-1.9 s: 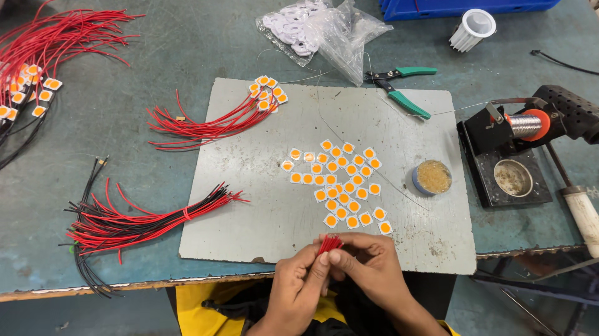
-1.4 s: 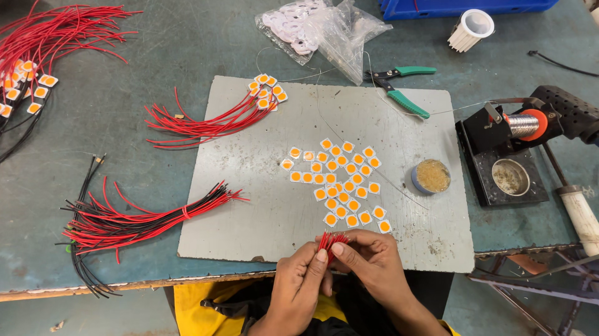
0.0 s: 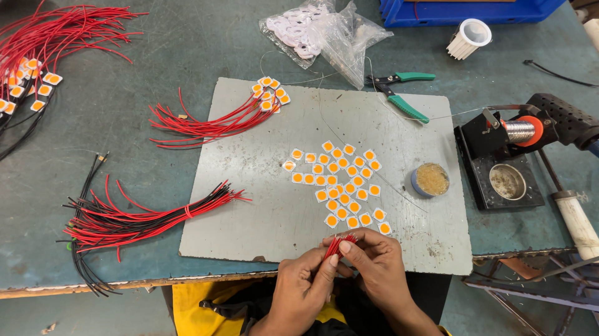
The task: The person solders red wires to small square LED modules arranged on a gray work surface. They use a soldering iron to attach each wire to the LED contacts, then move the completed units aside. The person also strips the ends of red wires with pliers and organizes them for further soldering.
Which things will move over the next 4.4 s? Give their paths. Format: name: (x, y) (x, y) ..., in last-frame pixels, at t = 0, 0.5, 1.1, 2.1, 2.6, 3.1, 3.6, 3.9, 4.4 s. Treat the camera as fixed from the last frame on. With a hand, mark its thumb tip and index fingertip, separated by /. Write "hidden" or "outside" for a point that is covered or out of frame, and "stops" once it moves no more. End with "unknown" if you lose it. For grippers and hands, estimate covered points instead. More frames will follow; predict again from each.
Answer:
small bunch of red wires: (334, 248) (334, 252) (319, 260) (323, 248) (318, 256) (318, 263) (317, 264) (314, 266) (320, 272)
green-handled wire stripping pliers: (392, 89) (392, 89) (392, 89) outside (484, 270) (410, 284) (366, 295) stops
left hand: (335, 257)/(344, 266) (331, 259)/(341, 262) (322, 259)/(321, 267) (328, 248)/(327, 255) (326, 258)/(326, 260) (327, 262)/(323, 263) (330, 265)/(329, 257) (329, 267)/(328, 256) (330, 271)/(335, 257)
right hand: (345, 244)/(336, 242) (344, 247)/(333, 245) (406, 109)/(413, 78) (493, 10)/outside (475, 321)/(447, 247) outside/(385, 274) outside/(345, 279) outside/(343, 285) outside/(342, 281)

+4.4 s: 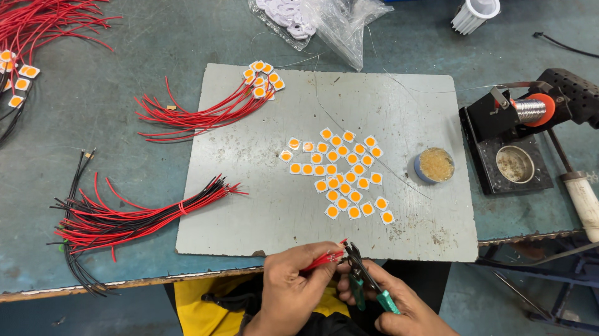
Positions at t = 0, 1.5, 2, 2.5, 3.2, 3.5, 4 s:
small bunch of red wires: (322, 261) (325, 281) (325, 284) (321, 259) (326, 251) (328, 252) (324, 261)
green-handled wire stripping pliers: (365, 279) (365, 286) (366, 288) (374, 293) (379, 281) (372, 292) (367, 280)
left hand: (333, 260)/(338, 246) (345, 270)/(336, 257) (341, 272)/(336, 259) (336, 261)/(341, 249) (328, 249)/(332, 248) (335, 250)/(334, 247) (340, 257)/(339, 250)
right hand: (384, 326)/(345, 268) (378, 326)/(346, 263) (373, 327)/(346, 269) (390, 334)/(358, 271) (397, 326)/(360, 269) (388, 325)/(350, 271) (385, 325)/(349, 266)

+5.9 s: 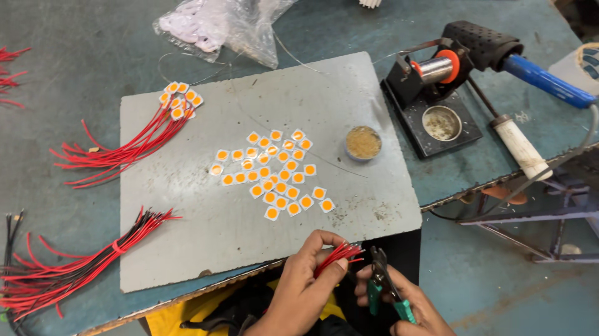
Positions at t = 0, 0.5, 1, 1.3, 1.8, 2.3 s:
small bunch of red wires: (333, 259) (330, 256) (320, 257) (314, 261) (312, 265) (310, 270)
green-handled wire stripping pliers: (386, 285) (376, 284) (368, 274) (364, 274) stops
left hand: (341, 260)/(342, 250) (337, 254)/(335, 250) (331, 257)/(332, 240) (329, 258)/(329, 246) (329, 256)/(330, 251) (328, 259)/(327, 253)
right hand: (399, 327)/(366, 273) (391, 323)/(355, 269) (389, 318)/(350, 264) (383, 315)/(344, 258) stops

